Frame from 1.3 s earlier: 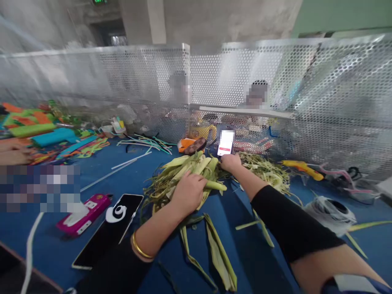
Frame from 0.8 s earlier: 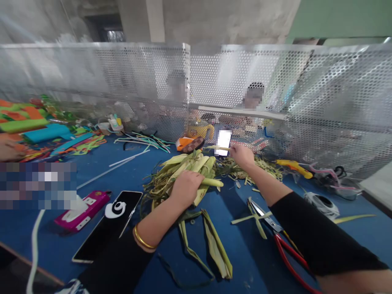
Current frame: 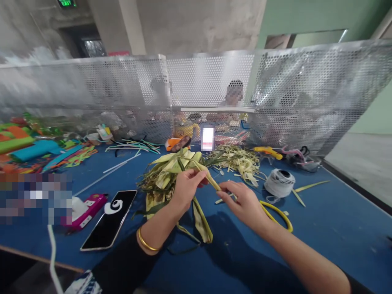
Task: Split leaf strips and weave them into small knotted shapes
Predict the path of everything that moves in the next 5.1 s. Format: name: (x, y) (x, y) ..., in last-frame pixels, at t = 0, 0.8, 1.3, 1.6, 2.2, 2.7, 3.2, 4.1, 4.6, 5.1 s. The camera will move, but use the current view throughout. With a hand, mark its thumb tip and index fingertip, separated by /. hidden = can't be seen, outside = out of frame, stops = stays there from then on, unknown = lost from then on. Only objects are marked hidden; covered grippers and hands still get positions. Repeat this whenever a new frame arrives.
pale corn husk strip: hidden (236, 193) (252, 187) (265, 182) (250, 190) (249, 188) (243, 179) (229, 188) (223, 183) (225, 173)
slender yellow-green husk stalk: (209, 178) (228, 196) (220, 187) (201, 184) (201, 199) stops
scissors with red and yellow handles: (269, 212) (269, 212) (269, 212) (269, 212) (269, 212) (269, 212) (269, 212) (269, 212) (269, 212) (248, 203)
left hand: (208, 172)/(209, 177) (223, 183)/(220, 186) (207, 173)/(207, 178) (198, 168)/(197, 173) (257, 196)/(251, 197) (249, 194)/(239, 198) (230, 180)/(225, 183) (234, 180)/(231, 187) (224, 182)/(227, 187) (226, 177)/(222, 180)
right hand: (219, 190)/(218, 195) (240, 186)/(242, 192) (267, 176)/(266, 182) (278, 169)/(278, 175) (258, 177)/(259, 180) (257, 176)/(252, 176) (264, 174)/(263, 175) (227, 210)/(228, 214) (223, 213)/(224, 216) (282, 226)/(265, 209)

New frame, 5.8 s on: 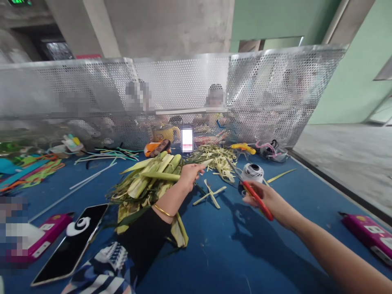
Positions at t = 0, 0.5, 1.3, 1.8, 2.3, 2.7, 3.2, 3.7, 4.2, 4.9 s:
pale corn husk strip: (205, 164) (211, 166) (212, 180) (213, 192) (219, 192) (206, 190) (205, 188) (200, 192) (210, 195) (207, 186)
scissors with red and yellow handles: (248, 187) (231, 184) (237, 194) (238, 208) (238, 208) (238, 208) (238, 208) (238, 208) (238, 208) (236, 192)
left hand: (205, 166)/(204, 170) (210, 169)/(207, 171) (213, 181)/(209, 187) (204, 195)/(205, 199) (210, 206)/(211, 207) (196, 181)/(194, 179) (211, 192)/(209, 199) (200, 186)/(204, 189) (216, 194)/(215, 201) (208, 188)/(207, 195)
right hand: (242, 197)/(240, 187) (224, 188)/(224, 185) (233, 189)/(234, 189) (224, 185)/(223, 190) (226, 181)/(224, 181) (217, 198)/(219, 202) (207, 196)/(211, 204) (206, 207)/(206, 214) (210, 195)/(212, 195) (252, 207)/(245, 198)

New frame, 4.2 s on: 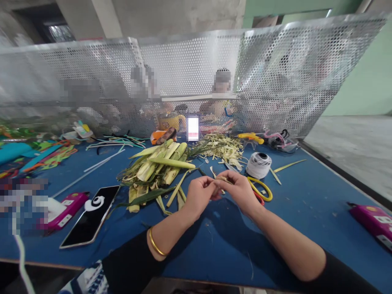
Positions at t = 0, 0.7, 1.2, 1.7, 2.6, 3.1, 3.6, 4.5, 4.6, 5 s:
pale corn husk strip: (216, 180) (213, 171) (209, 154) (216, 150) (212, 152) (214, 181) (214, 191) (217, 182) (213, 175) (210, 174)
scissors with red and yellow handles: (252, 185) (241, 180) (253, 176) (241, 168) (234, 175) stops
left hand: (221, 180)/(221, 186) (214, 174)/(213, 180) (209, 155)/(210, 159) (215, 151)/(216, 154) (213, 153)/(216, 157) (216, 181)/(213, 183) (220, 189)/(217, 190) (215, 174)/(219, 187) (219, 179)/(217, 187) (218, 180)/(215, 189)
right hand: (216, 180)/(218, 180) (256, 194)/(249, 186) (251, 190)/(244, 176) (234, 174)/(234, 169) (237, 176)/(237, 175) (218, 183)/(209, 179) (217, 189)/(216, 191) (225, 186)/(216, 186) (223, 188)/(214, 188) (220, 186)/(214, 188)

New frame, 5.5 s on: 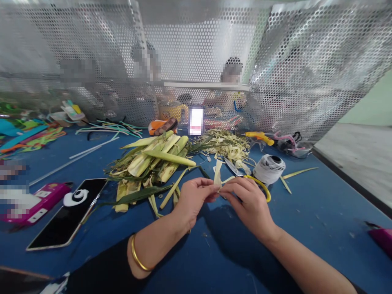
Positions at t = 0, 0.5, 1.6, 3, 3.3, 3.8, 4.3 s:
left hand: (221, 186)/(215, 185) (222, 188)/(219, 188) (226, 186)/(220, 196) (232, 193)/(227, 197) (232, 191)/(225, 198) (228, 189)/(220, 199) (224, 191)/(221, 197)
right hand: (223, 191)/(220, 194) (223, 190)/(226, 190) (225, 190)/(222, 191) (226, 190)/(228, 183) (226, 189)/(228, 184) (230, 190)/(220, 192) (228, 189)/(223, 194)

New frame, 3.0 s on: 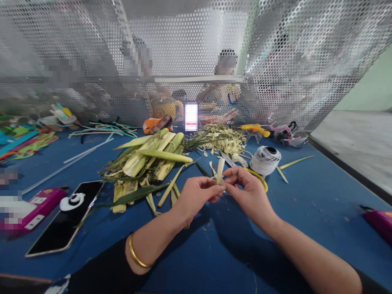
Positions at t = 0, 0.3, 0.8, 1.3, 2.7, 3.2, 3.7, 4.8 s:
left hand: (228, 187)/(223, 191) (228, 185)/(222, 192) (224, 183)/(217, 193) (221, 185)/(217, 192) (227, 184)/(221, 189) (220, 181)/(217, 190) stops
right hand: (223, 184)/(224, 177) (222, 183)/(224, 178) (226, 184)/(216, 186) (224, 183)/(219, 188) (221, 180)/(224, 177) (223, 184)/(217, 185) (221, 184)/(218, 187) (222, 180)/(223, 182)

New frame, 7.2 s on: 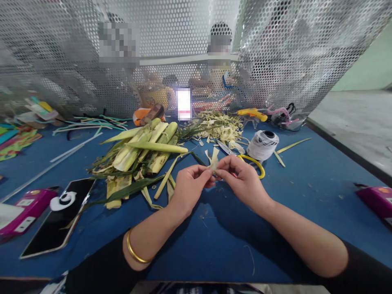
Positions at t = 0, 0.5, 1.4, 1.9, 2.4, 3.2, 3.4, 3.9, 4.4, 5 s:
right hand: (216, 170)/(218, 171) (217, 172)/(216, 177) (218, 173)/(210, 176) (217, 170)/(217, 175) (218, 169)/(220, 172) (217, 169)/(221, 172) (217, 169)/(218, 170) (217, 171)/(215, 176) stops

